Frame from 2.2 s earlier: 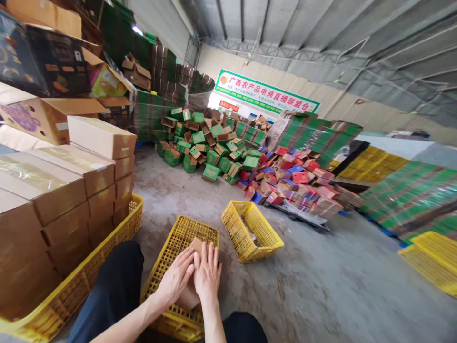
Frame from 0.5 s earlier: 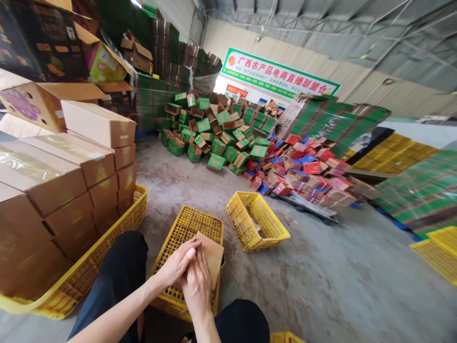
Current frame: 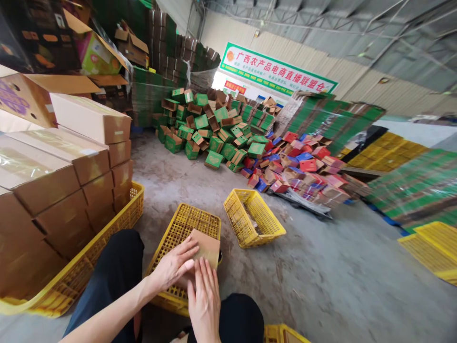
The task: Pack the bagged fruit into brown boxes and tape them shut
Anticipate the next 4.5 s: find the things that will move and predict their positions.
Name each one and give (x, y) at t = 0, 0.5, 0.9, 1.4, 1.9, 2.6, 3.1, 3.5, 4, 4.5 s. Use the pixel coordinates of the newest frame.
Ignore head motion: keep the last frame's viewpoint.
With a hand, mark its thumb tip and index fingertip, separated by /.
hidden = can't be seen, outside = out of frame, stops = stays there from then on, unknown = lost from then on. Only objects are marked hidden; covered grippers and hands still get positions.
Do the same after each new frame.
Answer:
left hand: (194, 264)/(200, 248) (193, 293)/(200, 265) (193, 291)/(201, 263) (192, 282)/(202, 260) (196, 273)/(202, 248) (189, 273)/(197, 253) (187, 276)/(196, 256) (184, 274)/(194, 256) (188, 281)/(190, 246) (190, 275)/(194, 247)
right hand: (192, 281)/(197, 261) (196, 281)/(202, 263) (205, 282)/(209, 264) (205, 274)/(208, 258) (199, 267)/(204, 250) (193, 261)/(199, 247) (186, 255)/(191, 241) (183, 256)/(190, 240) (186, 263)/(189, 244) (184, 274)/(188, 254)

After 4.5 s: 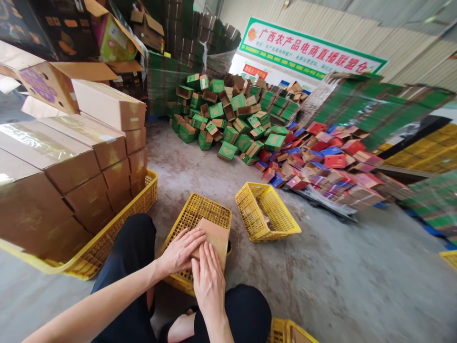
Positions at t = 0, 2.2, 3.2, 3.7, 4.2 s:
small brown cardboard box: (210, 247) (208, 247) (201, 248) (180, 236) (194, 250)
left hand: (200, 263)/(206, 237) (204, 277)/(216, 249) (193, 272)/(195, 240) (168, 242)/(165, 224) (168, 241)/(170, 231)
right hand: (194, 262)/(199, 243) (227, 239)/(224, 233) (208, 273)/(212, 254) (197, 257)/(197, 249) (214, 269)/(214, 264)

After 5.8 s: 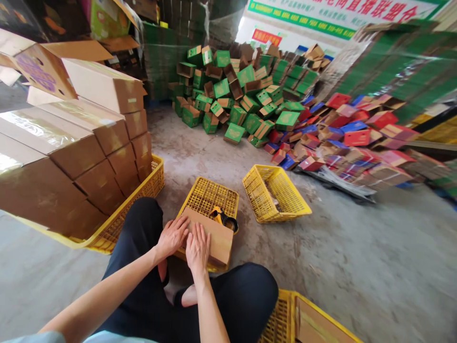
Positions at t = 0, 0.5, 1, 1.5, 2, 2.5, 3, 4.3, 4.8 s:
left hand: (186, 229)/(190, 221) (190, 231)/(191, 221) (216, 253)/(222, 240) (199, 238)/(205, 227) (187, 231)/(191, 217) (193, 237)/(197, 225) (190, 241)/(196, 230) (198, 241)/(201, 226) (197, 246)/(201, 231)
right hand: (191, 234)/(193, 223) (221, 246)/(225, 236) (220, 249)/(227, 236) (219, 249)/(226, 236) (219, 249)/(226, 237) (199, 244)/(208, 235) (196, 252)/(202, 239) (201, 239)/(205, 229) (214, 246)/(224, 236)

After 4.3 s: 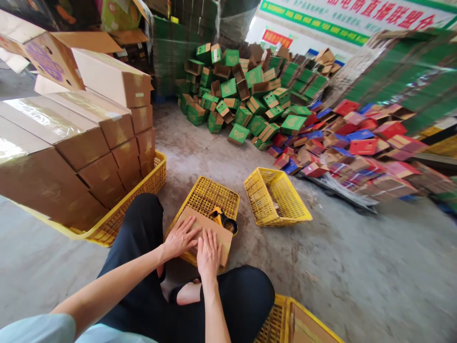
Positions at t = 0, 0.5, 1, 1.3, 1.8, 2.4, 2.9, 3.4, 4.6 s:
left hand: (198, 240)/(201, 226) (196, 245)/(201, 231) (192, 253)/(202, 234) (175, 244)/(187, 227) (182, 247)/(189, 231) (183, 252)/(191, 237) (179, 254)/(188, 233) (182, 254)/(188, 232) (194, 253)/(204, 227)
right hand: (201, 239)/(205, 229) (213, 246)/(223, 237) (203, 259)/(213, 247) (207, 259)/(216, 248) (189, 245)/(193, 233) (179, 227)/(180, 217) (189, 238)/(194, 225) (220, 245)/(226, 235) (224, 249)/(230, 239)

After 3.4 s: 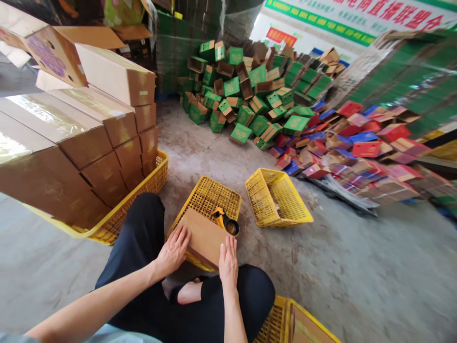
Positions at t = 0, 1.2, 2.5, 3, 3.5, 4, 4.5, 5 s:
small brown cardboard box: (204, 239) (204, 240) (205, 240) (205, 241) (204, 241) (220, 249) (212, 244) (209, 233)
left hand: (184, 255)/(190, 233) (195, 254)/(206, 229) (182, 239)/(192, 219) (180, 244)/(192, 220) (192, 244)/(191, 217) (201, 240)/(198, 225) (197, 252)/(199, 227) (194, 229)/(198, 214)
right hand: (222, 247)/(228, 236) (226, 251)/(231, 241) (188, 242)/(194, 229) (220, 261)/(231, 254) (223, 256)/(226, 250) (221, 260)/(241, 247) (205, 257)/(209, 237) (196, 231)/(201, 211)

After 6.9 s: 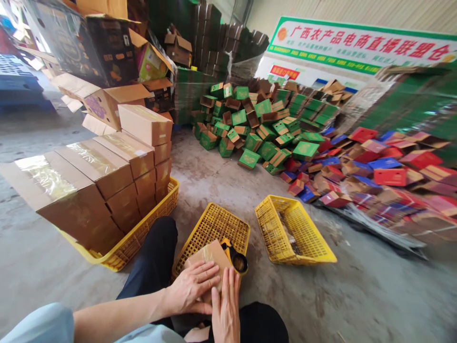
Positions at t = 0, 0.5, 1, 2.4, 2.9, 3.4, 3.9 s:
left hand: (214, 316)/(223, 276) (207, 259)/(214, 245) (205, 256)/(212, 242) (210, 292)/(219, 263) (209, 306)/(220, 263) (208, 288)/(215, 254) (212, 299)/(217, 255)
right hand: (216, 290)/(228, 271) (208, 298)/(221, 279) (205, 275)/(212, 256) (209, 301)/(216, 280) (217, 290)/(225, 271) (207, 304)/(218, 282) unknown

